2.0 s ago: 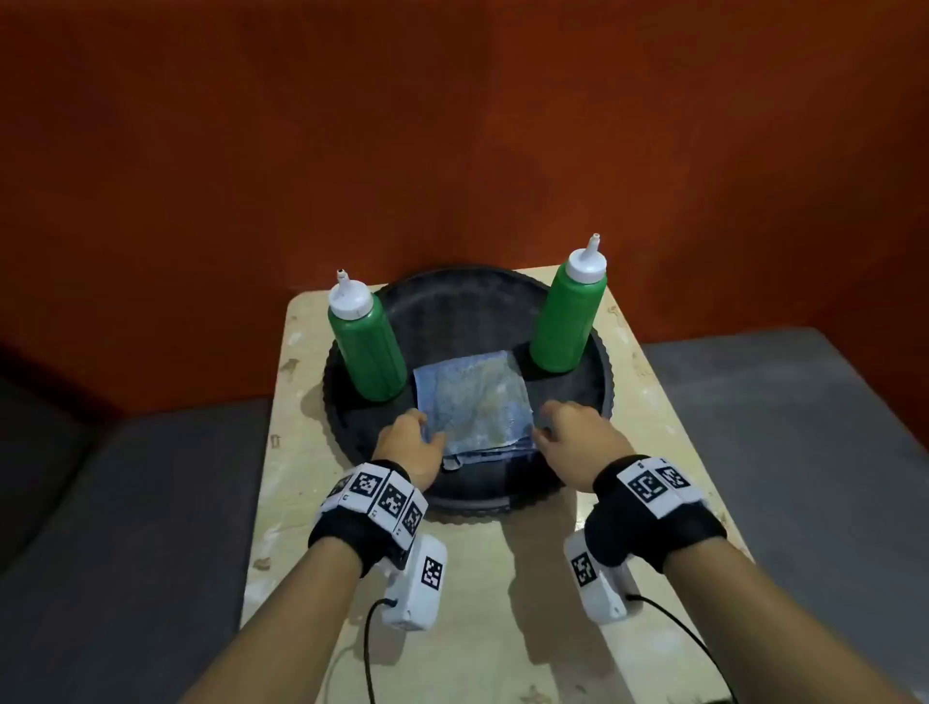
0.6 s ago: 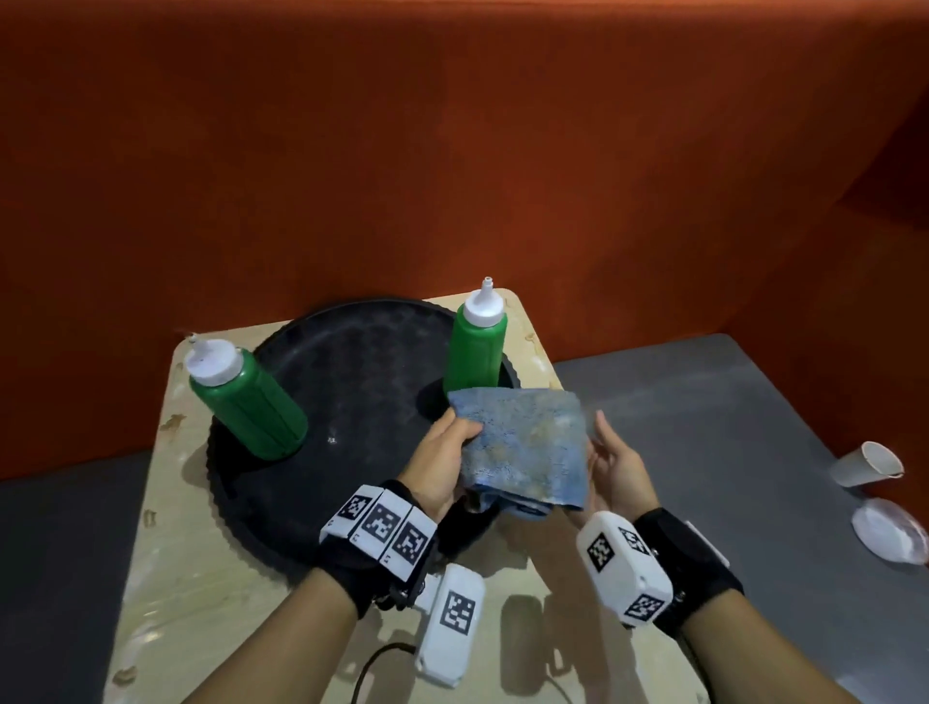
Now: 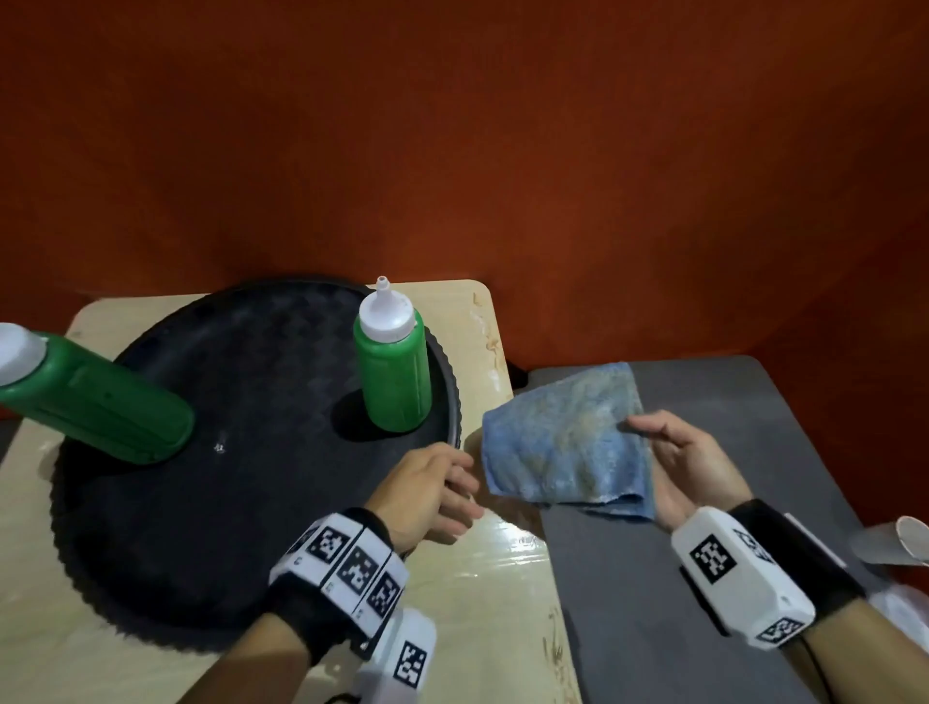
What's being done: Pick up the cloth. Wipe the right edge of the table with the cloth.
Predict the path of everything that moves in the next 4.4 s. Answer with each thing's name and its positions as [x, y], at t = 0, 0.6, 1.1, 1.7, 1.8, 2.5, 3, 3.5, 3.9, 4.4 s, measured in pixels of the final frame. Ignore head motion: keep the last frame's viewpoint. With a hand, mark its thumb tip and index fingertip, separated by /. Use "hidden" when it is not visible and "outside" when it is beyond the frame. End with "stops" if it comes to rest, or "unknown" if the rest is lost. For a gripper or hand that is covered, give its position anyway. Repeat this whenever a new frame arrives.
blue cloth: [569, 441] [547, 309] [480, 299] [472, 299] [473, 300] [474, 308] [470, 300] [477, 315] [479, 327] [468, 291]
left hand: [450, 461]/[484, 467] [403, 456]/[347, 390] stops
right hand: [635, 433]/[578, 421] [561, 295]/[546, 291] [500, 333]/[482, 296] [494, 334]/[480, 295] [494, 340]/[478, 298] [496, 342]/[475, 308] [488, 336]/[474, 299] [499, 357]/[478, 317] [503, 367]/[477, 323] [485, 320]/[468, 292]

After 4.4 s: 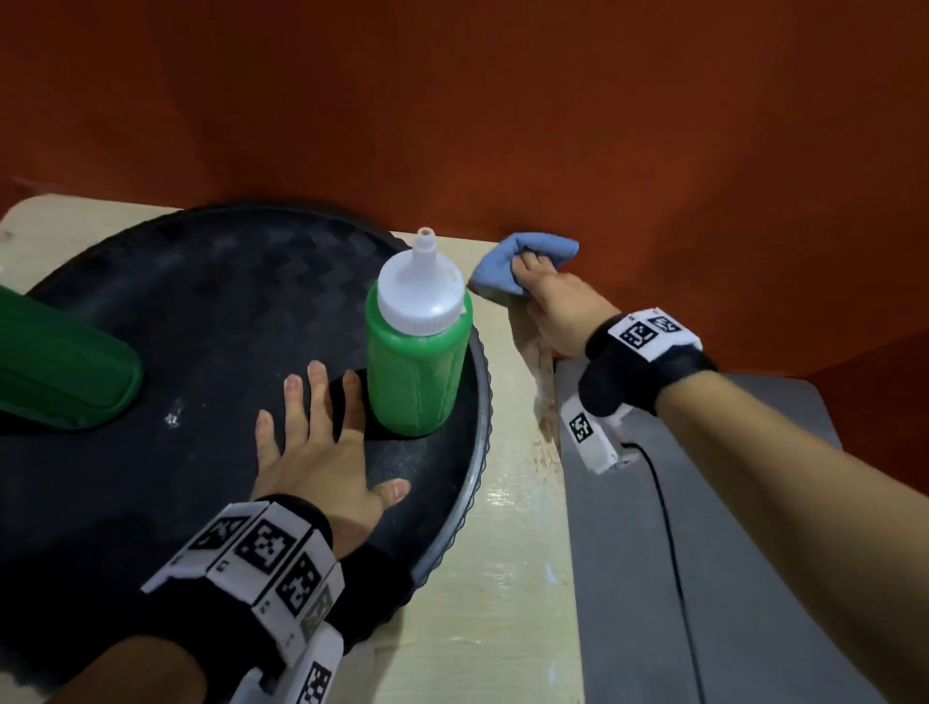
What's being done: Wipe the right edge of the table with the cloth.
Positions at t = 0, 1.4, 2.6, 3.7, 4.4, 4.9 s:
blue cloth: [518, 261] [524, 297] [531, 356] [537, 431] [534, 404] [535, 423]
right hand: [534, 303]/[517, 262] [546, 351]/[516, 293] [558, 400]/[527, 354] [576, 483]/[533, 417] [567, 448]/[531, 387] [569, 476]/[531, 410]

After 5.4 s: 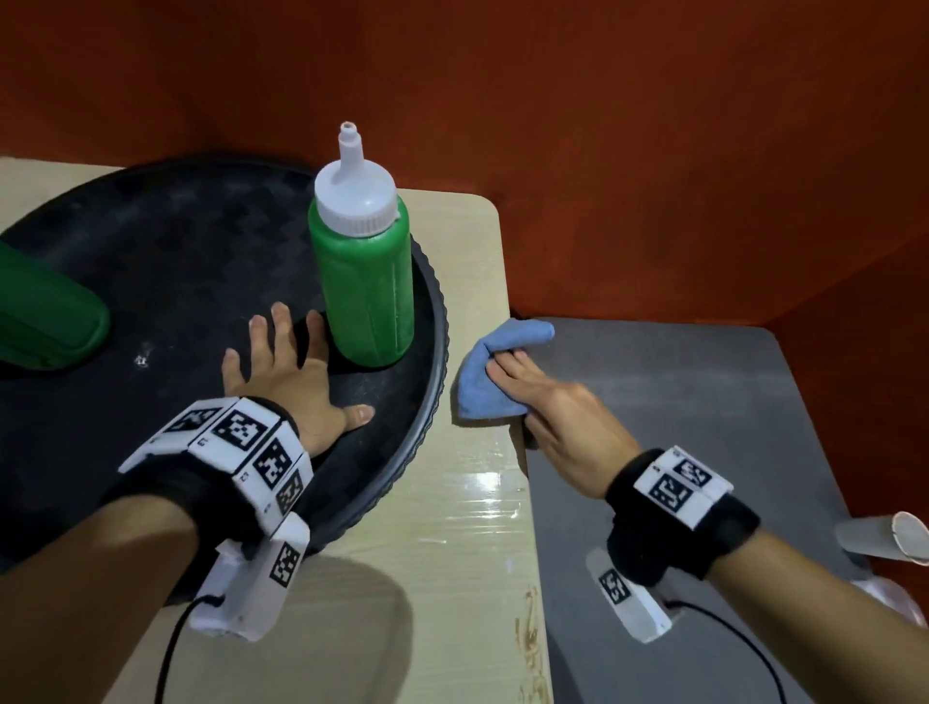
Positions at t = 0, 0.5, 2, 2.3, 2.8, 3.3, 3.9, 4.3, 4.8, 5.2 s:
blue cloth: [496, 367] [496, 369] [512, 415] [509, 410] [502, 400] [498, 397] [500, 420] [497, 451] [511, 501] [507, 496]
left hand: [374, 402]/[313, 309] [430, 456]/[413, 421] [432, 486]/[406, 405] [430, 487]/[405, 403] [433, 493]/[407, 403] [434, 493]/[406, 405] [429, 497]/[409, 402] [424, 567]/[436, 476] [442, 588]/[452, 497] [444, 588]/[444, 506]
right hand: [530, 408]/[491, 356] [532, 413]/[494, 364] [510, 411]/[516, 362] [505, 400]/[504, 348] [521, 427]/[485, 374] [550, 446]/[483, 388] [549, 470]/[480, 414] [547, 499]/[483, 443] [558, 550]/[493, 494] [531, 545]/[487, 484]

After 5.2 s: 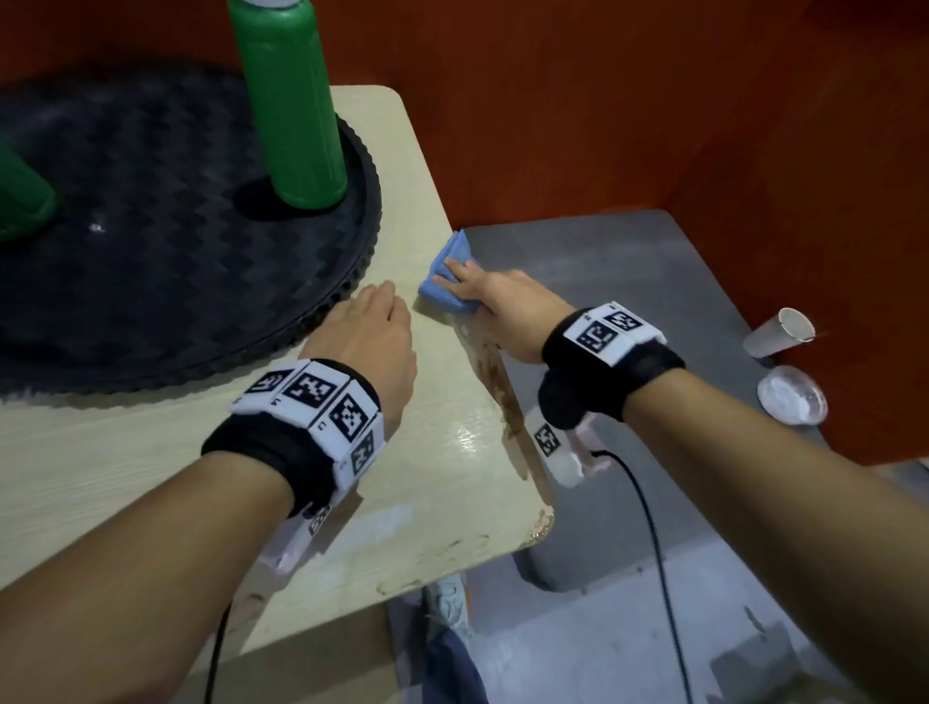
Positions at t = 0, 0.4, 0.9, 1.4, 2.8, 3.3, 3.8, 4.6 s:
blue cloth: [450, 274] [460, 297] [479, 339] [462, 299] [495, 369] [499, 384] [512, 420] [524, 440]
left hand: [413, 343]/[400, 291] [416, 355]/[408, 296] [412, 355]/[409, 290] [417, 343]/[414, 309] [439, 366]/[430, 327] [438, 396]/[429, 355] [445, 407]/[435, 377] [452, 407]/[444, 391]
right hand: [477, 308]/[432, 274] [502, 331]/[443, 298] [522, 376]/[462, 345] [499, 334]/[449, 303] [531, 404]/[480, 388] [542, 414]/[486, 393] [546, 454]/[497, 426] [555, 476]/[500, 445]

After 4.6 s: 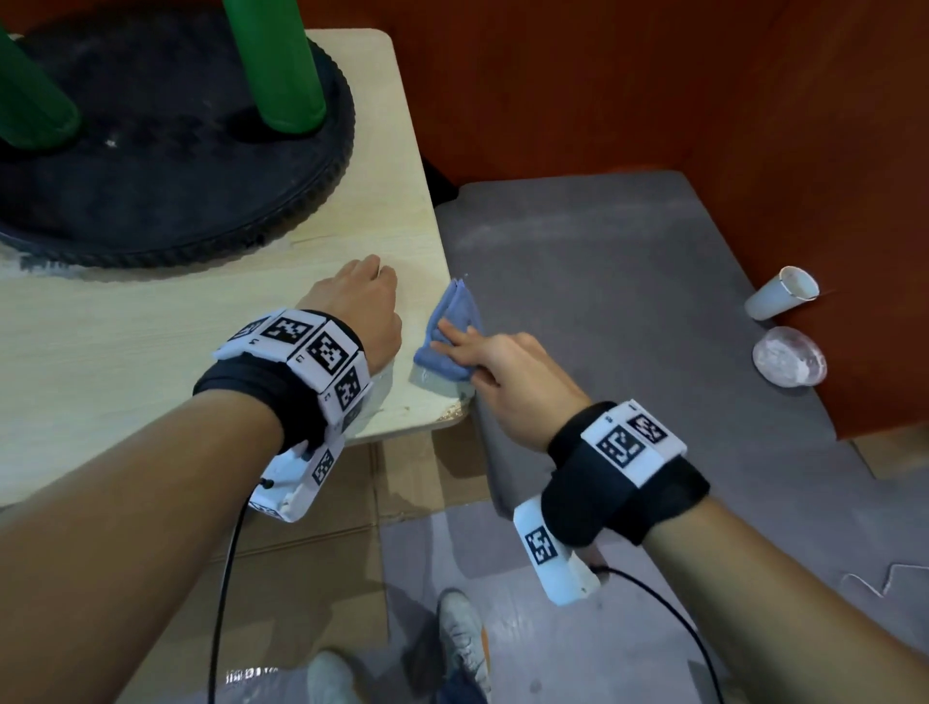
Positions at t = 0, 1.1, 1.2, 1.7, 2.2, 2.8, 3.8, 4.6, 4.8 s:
blue cloth: [451, 332] [433, 318] [439, 333] [428, 299] [419, 295] [411, 280] [432, 349] [410, 381] [405, 377]
left hand: [390, 300]/[389, 291] [358, 307]/[379, 302] [351, 307]/[381, 298] [335, 302]/[378, 289] [317, 300]/[353, 265] [334, 286]/[359, 263] [372, 341]/[371, 326] [323, 376]/[335, 344] [294, 376]/[312, 344]
right hand: [476, 364]/[432, 338] [458, 350]/[419, 319] [462, 373]/[416, 341] [465, 326]/[437, 304] [441, 338]/[402, 290] [422, 325]/[393, 281] [425, 388]/[402, 347] [402, 424]/[386, 374] [401, 421]/[390, 369]

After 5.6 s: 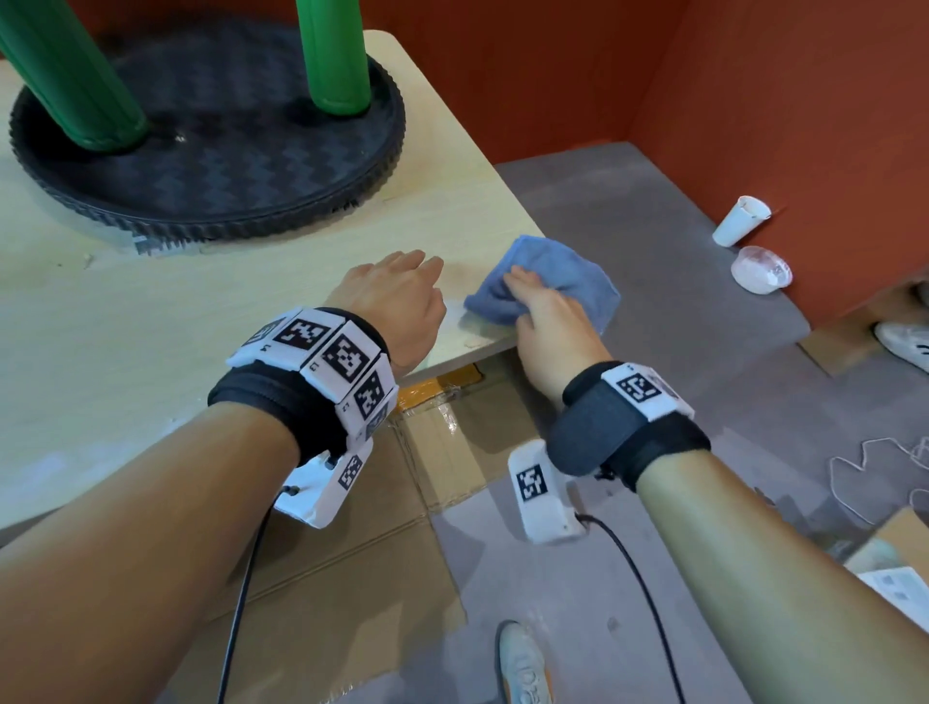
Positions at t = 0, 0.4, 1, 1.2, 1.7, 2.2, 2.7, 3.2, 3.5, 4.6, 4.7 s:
blue cloth: [546, 286] [500, 311] [488, 313] [462, 326] [469, 324] [470, 323] [406, 348] [441, 329] [445, 321] [478, 322] [473, 323]
left hand: [434, 283]/[430, 269] [409, 287]/[413, 275] [389, 303]/[395, 281] [375, 292]/[383, 272] [352, 287]/[361, 273] [325, 292]/[339, 268] [306, 308]/[326, 290] [311, 324]/[332, 304] [298, 309]/[315, 300] [332, 306]/[365, 277] [335, 311]/[366, 289]
right hand: [522, 312]/[503, 270] [463, 341]/[432, 311] [450, 342]/[434, 295] [407, 359]/[387, 328] [434, 339]/[427, 289] [419, 320]/[432, 285] [356, 355]/[366, 317] [405, 333]/[416, 301] [410, 329]/[418, 295] [452, 317]/[475, 289] [445, 321]/[465, 290]

